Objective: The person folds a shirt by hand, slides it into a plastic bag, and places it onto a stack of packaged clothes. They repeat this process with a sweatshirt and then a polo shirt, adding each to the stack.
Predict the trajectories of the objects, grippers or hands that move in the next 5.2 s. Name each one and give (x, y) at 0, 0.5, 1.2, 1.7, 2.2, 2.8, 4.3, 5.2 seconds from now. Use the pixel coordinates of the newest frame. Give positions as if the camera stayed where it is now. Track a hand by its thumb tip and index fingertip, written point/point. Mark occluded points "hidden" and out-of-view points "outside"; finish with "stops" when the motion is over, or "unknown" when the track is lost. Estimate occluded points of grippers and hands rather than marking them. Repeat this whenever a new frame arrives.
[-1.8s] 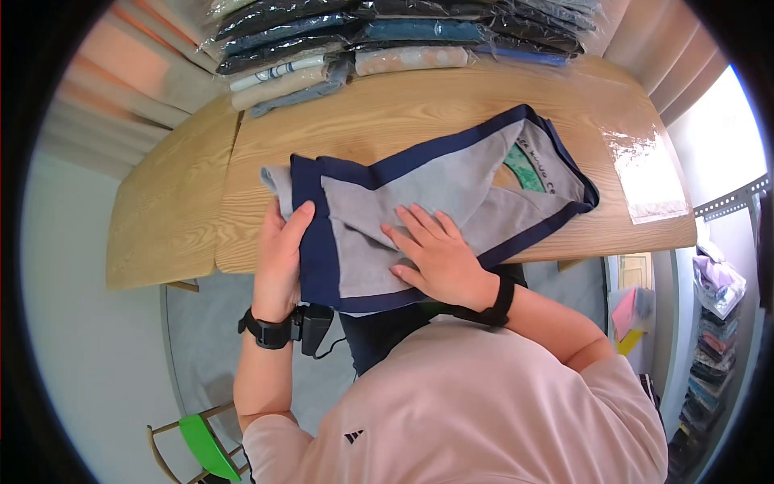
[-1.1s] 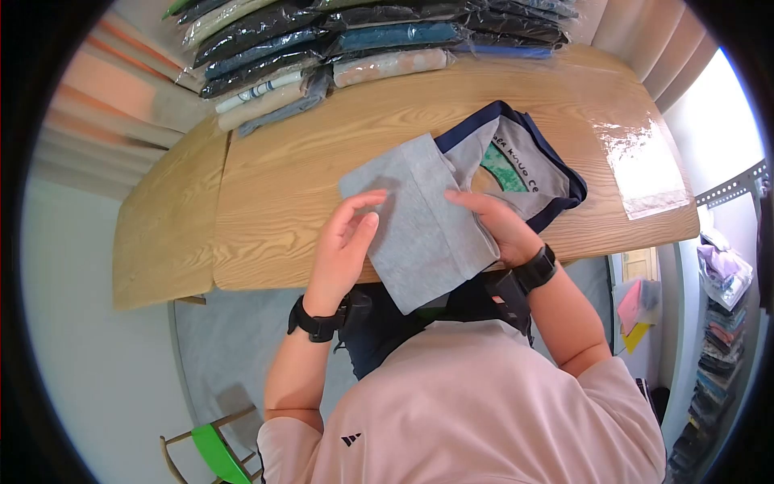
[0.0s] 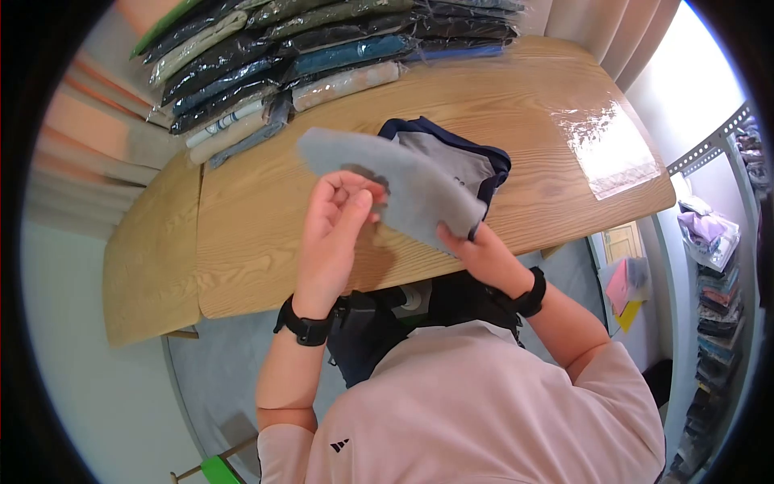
gray polo shirt with navy collar: (411, 184) (433, 168) (450, 164) (448, 166) (443, 166) (425, 193) (405, 200) (405, 200)
clear plastic bag: (595, 131) (595, 131) (595, 131) (595, 131) (595, 131) (595, 131) (568, 134) (285, 320)
left hand: (367, 197)/(367, 183) (434, 188)/(435, 155) unknown
right hand: (438, 234)/(429, 213) (485, 170)/(457, 172) (495, 176)/(464, 170) (492, 193)/(487, 163) (484, 206)/(480, 176) (503, 165)/(473, 172) (564, 143)/(561, 142) (477, 184)/(474, 181)

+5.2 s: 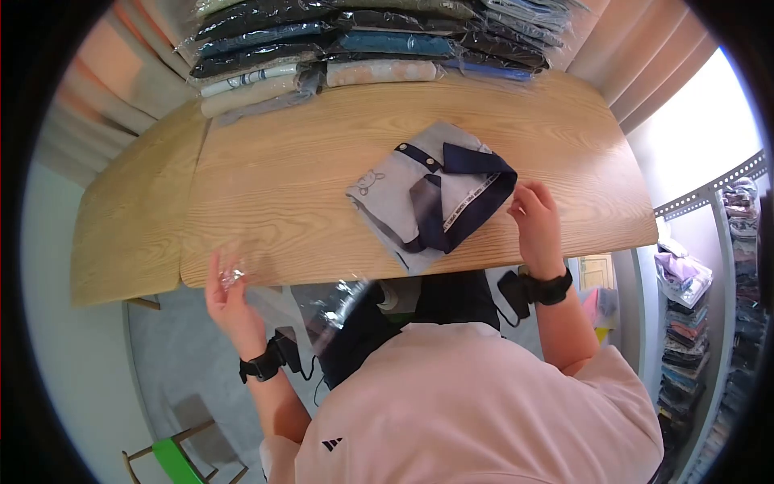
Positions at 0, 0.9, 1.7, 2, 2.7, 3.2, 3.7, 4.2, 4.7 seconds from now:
gray polo shirt with navy collar: (429, 194) (445, 190) (462, 190) (384, 245) (352, 216) (327, 231) (287, 227) (280, 234) (283, 233)
clear plastic bag: (290, 296) (284, 259) (292, 239) (273, 249) (246, 268) (227, 274) (197, 273) (190, 274) (199, 266)
left hand: (240, 276)/(223, 250) (334, 298)/(309, 263) (315, 278)/(295, 249) (296, 280)/(278, 243) (290, 299)/(272, 251) (277, 306)/(260, 259) (269, 313)/(247, 267) (255, 275)/(240, 247) (267, 239)/(241, 218)
right hand: (511, 191)/(507, 188) (487, 189)/(481, 183) (520, 184)/(484, 177) (434, 208)/(399, 219) (373, 188)/(345, 196) (345, 219)/(329, 218) (300, 226)/(291, 221) (296, 232)/(287, 225) (298, 233)/(288, 226)

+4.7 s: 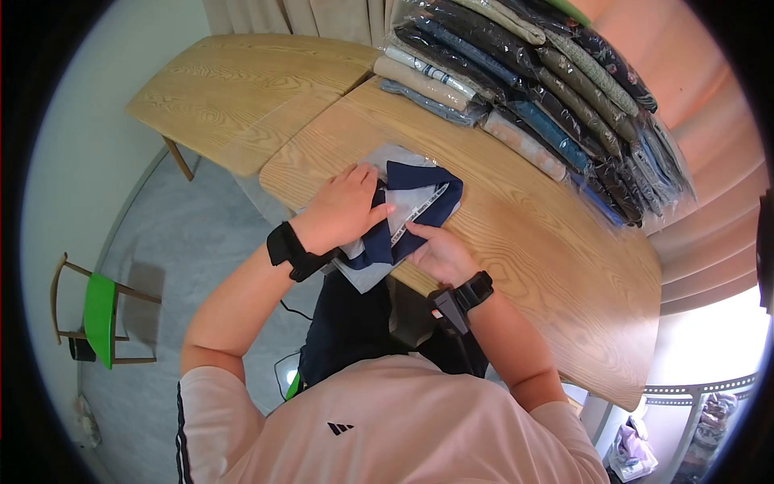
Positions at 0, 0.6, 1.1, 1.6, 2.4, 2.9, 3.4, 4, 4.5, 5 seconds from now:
gray polo shirt with navy collar: (385, 212) (383, 213) (379, 213) (380, 214) (382, 213) (367, 211) (354, 196) (303, 148) (303, 141) (308, 137)
clear plastic bag: (327, 179) (328, 179) (328, 179) (328, 179) (328, 179) (328, 179) (324, 187) (305, 159) (309, 162) (316, 170)
left hand: (388, 207)/(375, 173) (396, 207)/(390, 178) (398, 204)/(386, 182) (394, 206)/(388, 185) (339, 215)/(368, 187) (408, 325)/(418, 291) (410, 263)/(385, 245) (408, 256)/(376, 220) (386, 247)/(370, 214) (344, 277)/(349, 250)
right hand: (407, 222)/(398, 209) (437, 216)/(432, 185) (425, 198)/(423, 177) (428, 188)/(429, 190) (448, 206)/(456, 186) (401, 219)/(398, 222) (382, 208)/(370, 208) (322, 152)/(318, 155) (320, 145)/(315, 145) (319, 146)/(313, 152)

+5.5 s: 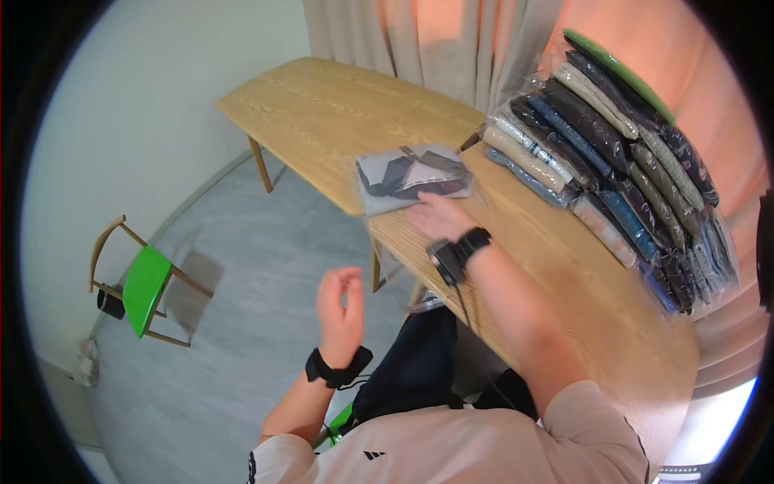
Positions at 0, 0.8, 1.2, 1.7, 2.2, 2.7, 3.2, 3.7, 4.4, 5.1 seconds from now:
gray polo shirt with navy collar: (411, 177) (412, 178) (422, 183) (543, 265) (577, 309) (574, 309) (567, 316) (563, 324) (559, 325) (558, 329)
clear plastic bag: (417, 215) (420, 214) (434, 214) (571, 250) (553, 343) (550, 349) (547, 350) (556, 334) (559, 327) (559, 326)
left hand: (357, 286)/(359, 278) (368, 219)/(362, 231) (344, 192)/(332, 202) (477, 142)/(473, 153) (493, 307)/(483, 321) (487, 325)/(520, 308) (496, 328)/(504, 329) (507, 289)/(500, 319) (511, 283)/(501, 305) (501, 297)/(491, 315)
right hand: (420, 198)/(410, 205) (483, 196)/(484, 212) (511, 196)/(507, 204) (678, 237)/(673, 226) (608, 395)/(600, 395) (590, 400)/(612, 368) (595, 391)/(587, 379) (605, 370)/(591, 377) stops

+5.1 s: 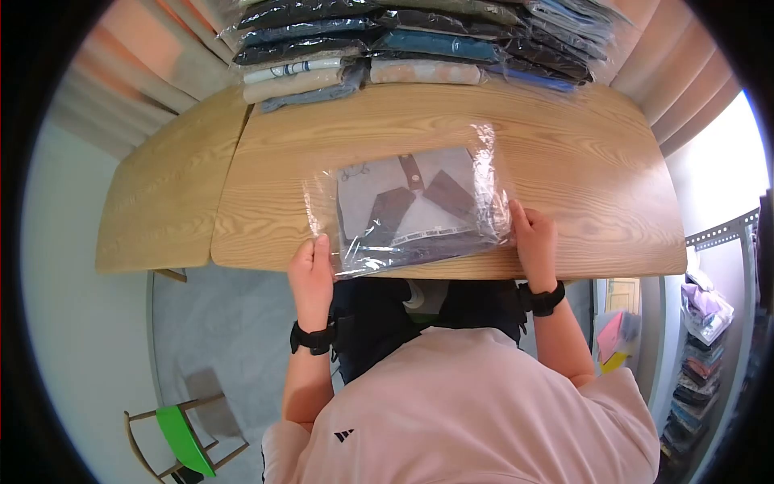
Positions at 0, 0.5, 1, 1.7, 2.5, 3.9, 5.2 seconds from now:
gray polo shirt with navy collar: (414, 211) (412, 212) (404, 211) (404, 201) (399, 168) (399, 171) (407, 178)
clear plastic bag: (414, 206) (416, 209) (405, 209) (404, 201) (404, 183) (405, 191) (408, 190)
left hand: (320, 236)/(332, 256) (326, 246)/(333, 261) (404, 248)/(405, 194) (401, 247)/(403, 193) (383, 224)/(394, 186) (397, 227)/(404, 183) (343, 246)/(363, 226)
right hand: (514, 202)/(512, 229) (438, 232)/(438, 203) (432, 226)/(424, 190) (428, 225)/(421, 187) (438, 211)/(425, 170) (425, 208)/(409, 180) (492, 246)/(471, 216)

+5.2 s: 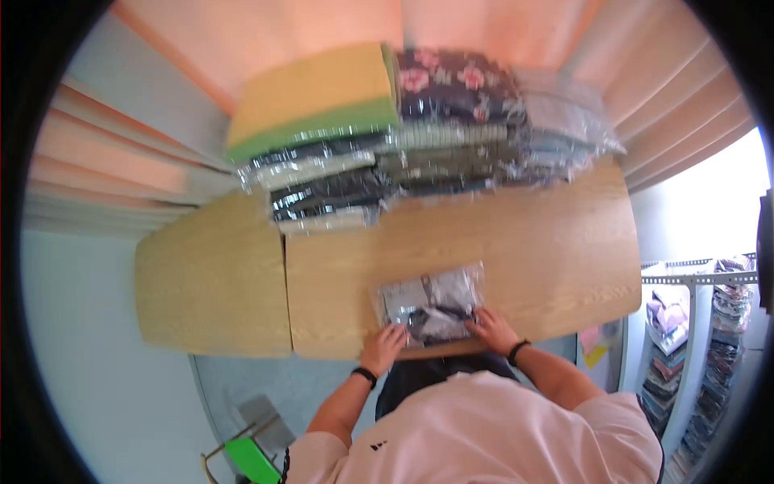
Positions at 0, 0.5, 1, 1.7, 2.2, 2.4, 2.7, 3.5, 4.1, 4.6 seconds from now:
gray polo shirt with navy collar: (431, 307) (431, 300) (431, 299) (430, 297) (429, 299) (428, 297) (431, 292) (520, 106) (452, 68) (449, 67)
clear plastic bag: (431, 307) (431, 300) (431, 299) (430, 297) (429, 299) (428, 297) (431, 292) (520, 106) (452, 68) (449, 67)
left hand: (397, 347)/(406, 334) (384, 322)/(387, 317) (367, 285)/(363, 286) (390, 308)/(384, 311) (386, 315)/(386, 320) (381, 309)/(382, 315) (382, 302)/(382, 310) (426, 125)/(411, 94) (327, 106)/(305, 91) (326, 105)/(305, 89)
right hand: (482, 337)/(469, 323) (487, 312)/(486, 308) (488, 273)/(491, 274) (468, 299)/(478, 307) (464, 313)/(469, 312) (464, 311)/(466, 308) (472, 305)/(473, 297) (609, 140)/(600, 126) (523, 87)/(517, 71) (531, 93)/(535, 74)

